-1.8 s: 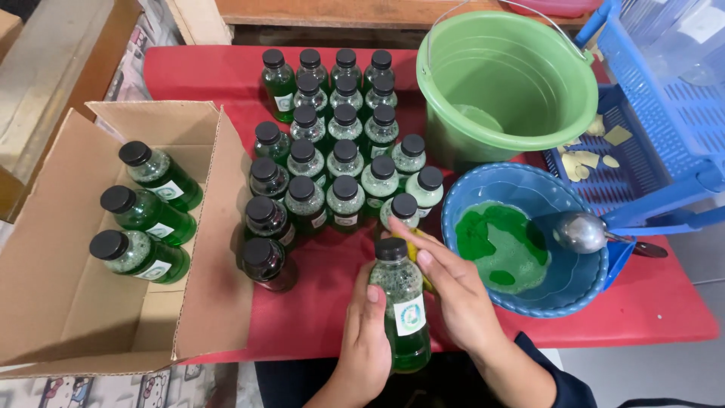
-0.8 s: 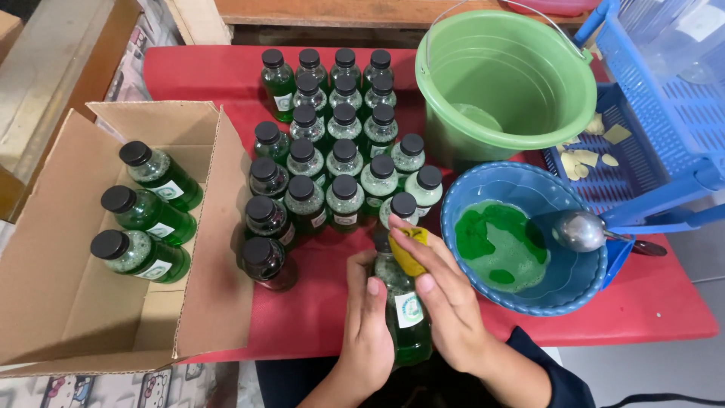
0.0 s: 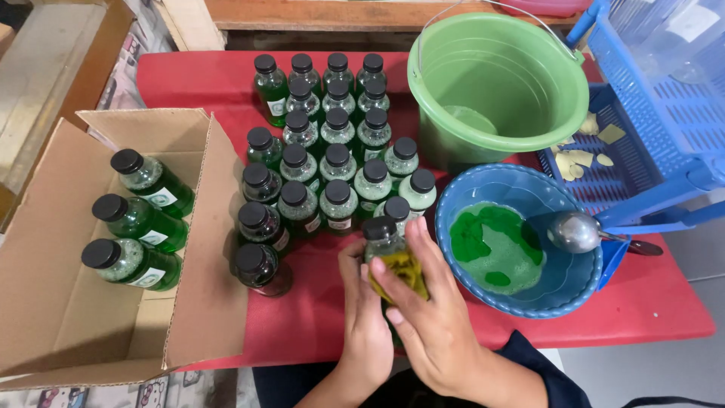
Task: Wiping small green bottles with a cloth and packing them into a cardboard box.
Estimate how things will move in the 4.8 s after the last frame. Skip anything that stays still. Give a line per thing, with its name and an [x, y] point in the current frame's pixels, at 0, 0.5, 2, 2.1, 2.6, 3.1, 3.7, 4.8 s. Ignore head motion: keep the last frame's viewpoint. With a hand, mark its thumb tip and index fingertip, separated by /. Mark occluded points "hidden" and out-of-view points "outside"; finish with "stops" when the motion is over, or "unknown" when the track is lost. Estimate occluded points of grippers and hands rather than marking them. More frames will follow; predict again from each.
green bottle with black cap and foamy liquid: [389, 272] [355, 262] [406, 290] [406, 291] [387, 270] [392, 277] [375, 274] [394, 269]
yellow cloth: [399, 275] [419, 301] [431, 262] [433, 259] [406, 280] [417, 261] [404, 307] [409, 262]
left hand: [362, 272]/[379, 250] [301, 246]/[353, 227] [399, 294]/[393, 248] [399, 294]/[393, 249] [383, 276]/[372, 243] [404, 280]/[379, 242] [407, 305]/[343, 251] [369, 247]/[389, 227]
right hand: [396, 311]/[376, 264] [432, 324]/[405, 310] [448, 274]/[429, 268] [449, 267]/[429, 263] [408, 317]/[403, 256] [419, 288]/[408, 237] [408, 269]/[380, 269] [398, 298]/[388, 243]

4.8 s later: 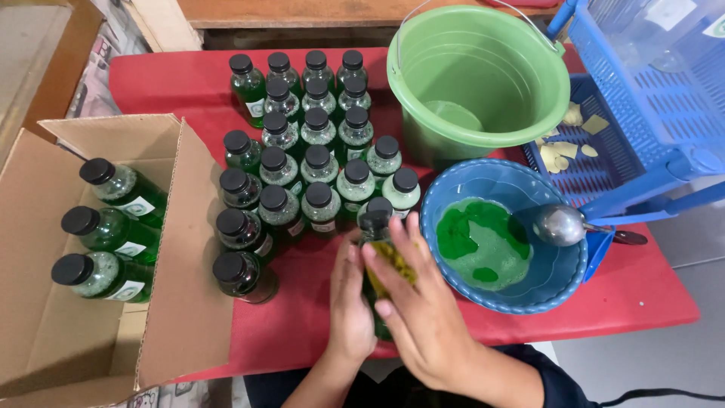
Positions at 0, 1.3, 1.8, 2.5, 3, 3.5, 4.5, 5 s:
green bottle with black cap and foamy liquid: [378, 272] [374, 289] [368, 291] [380, 290] [382, 292] [384, 287] [371, 250] [379, 268]
yellow cloth: [391, 266] [455, 243] [455, 238] [436, 245] [428, 248] [427, 252] [372, 275] [408, 241]
left hand: [352, 251]/[372, 230] [344, 258]/[375, 238] [338, 266]/[359, 242] [359, 262]/[377, 244] [359, 257]/[385, 240] [365, 254]/[391, 231] [345, 244]/[364, 229] [350, 245]/[370, 221]
right hand: [381, 304]/[369, 248] [459, 251]/[457, 216] [469, 238]/[455, 209] [447, 239]/[428, 219] [433, 239]/[418, 226] [424, 253]/[403, 233] [370, 325]/[345, 288] [411, 262]/[413, 213]

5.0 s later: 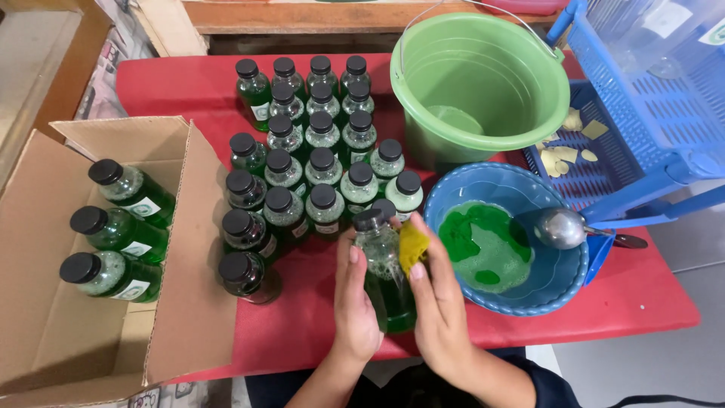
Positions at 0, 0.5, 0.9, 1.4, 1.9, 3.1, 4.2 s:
green bottle with black cap and foamy liquid: [383, 272] [385, 277] [395, 264] [398, 281] [389, 284] [353, 274] [354, 281]
yellow cloth: [412, 246] [402, 235] [395, 282] [405, 321] [404, 289] [393, 316] [406, 259]
left hand: [354, 249]/[374, 225] [356, 274]/[378, 230] [363, 260]/[383, 235] [374, 265]/[389, 238] [369, 258]/[377, 241] [287, 253]/[328, 231] [381, 280]/[349, 261]
right hand: [416, 266]/[417, 218] [385, 273]/[370, 235] [390, 327]/[369, 305] [415, 360]/[376, 351] [413, 321]/[384, 274] [389, 343]/[395, 304] [400, 259]/[389, 256]

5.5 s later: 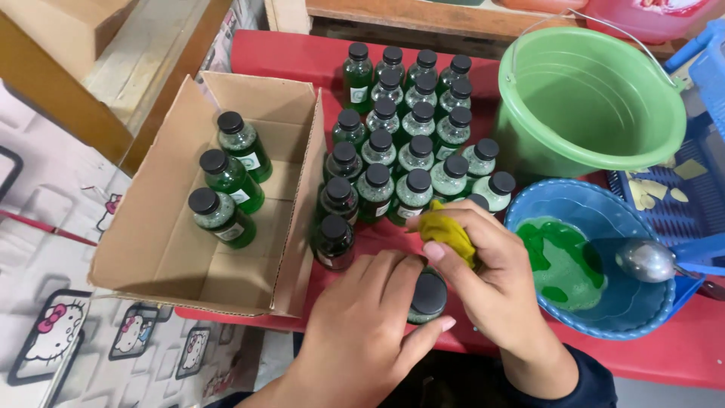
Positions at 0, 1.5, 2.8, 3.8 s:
green bottle with black cap and foamy liquid: [424, 298] [225, 264] [211, 252] [211, 252]
yellow cloth: [446, 235] [353, 159] [475, 244] [517, 259]
left hand: [447, 318]/[417, 268] [181, 265]/[194, 240] [340, 241]/[338, 225] [508, 263]/[504, 240]
right hand: [428, 243]/[412, 230] [334, 167]/[331, 165] [491, 259]/[464, 201] [527, 243]/[520, 245]

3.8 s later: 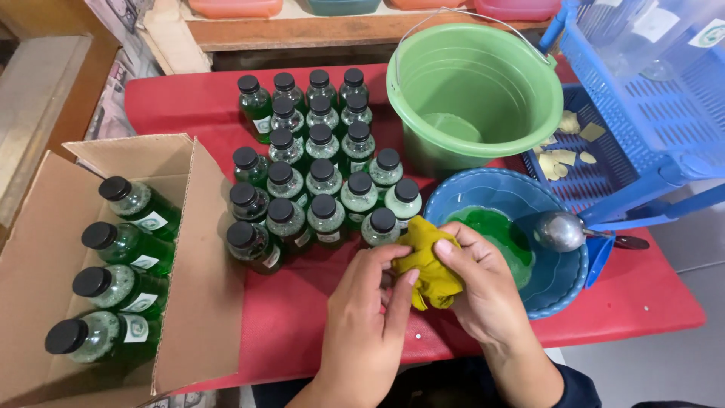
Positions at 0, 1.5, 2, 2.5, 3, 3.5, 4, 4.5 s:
yellow cloth: [428, 264] [443, 259] [449, 252] [433, 241] [358, 265] [380, 285] [355, 292] [361, 294]
dark green bottle with black cap: [254, 285] [254, 285] [254, 285] [254, 285] [317, 287] [369, 289] [367, 307] [365, 307]
left hand: [411, 275]/[407, 251] [422, 265]/[415, 250] [418, 255]/[404, 238] [388, 305]/[340, 256] [382, 293]/[373, 276] [391, 304]/[367, 267] [395, 300]/[379, 267] [394, 304]/[377, 268]
right hand: [439, 244]/[436, 247] [449, 277]/[449, 252] [446, 270]/[455, 243] [418, 249]/[441, 218] [354, 288]/[347, 275] [377, 308]/[372, 275] [336, 296]/[337, 297] [340, 297]/[329, 292]

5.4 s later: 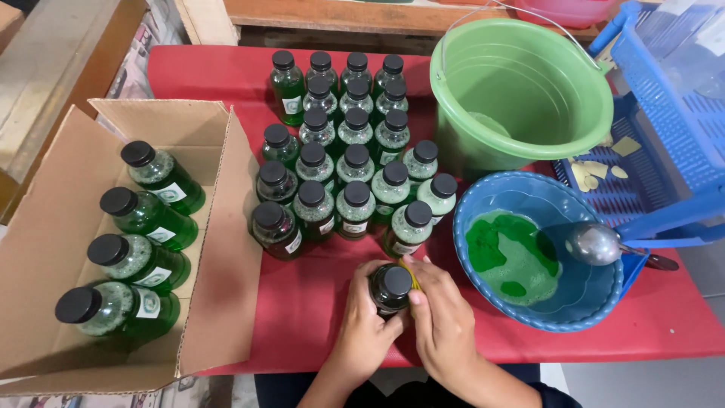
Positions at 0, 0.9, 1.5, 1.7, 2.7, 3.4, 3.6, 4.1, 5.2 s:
yellow cloth: [411, 279] [413, 302] [402, 294] [399, 292] [438, 256] [426, 260] [404, 290] [392, 309] [434, 261]
dark green bottle with black cap: [390, 289] [388, 292] [396, 303] [398, 306] [422, 307] [401, 294] [385, 271] [363, 262] [402, 286]
left hand: [411, 306]/[387, 268] [367, 285]/[366, 278] [410, 310]/[383, 275] [414, 315]/[383, 274] [393, 292]/[411, 263] [382, 285]/[395, 267] [365, 276]/[376, 251] [325, 251]/[382, 250] [434, 287]/[388, 266]
right hand: [417, 294]/[406, 264] [409, 315]/[415, 292] [357, 288]/[365, 293] [377, 259]/[384, 290] [449, 248]/[411, 218] [437, 285]/[415, 237] [395, 323]/[385, 278] [386, 346]/[359, 318] [445, 269]/[430, 247]

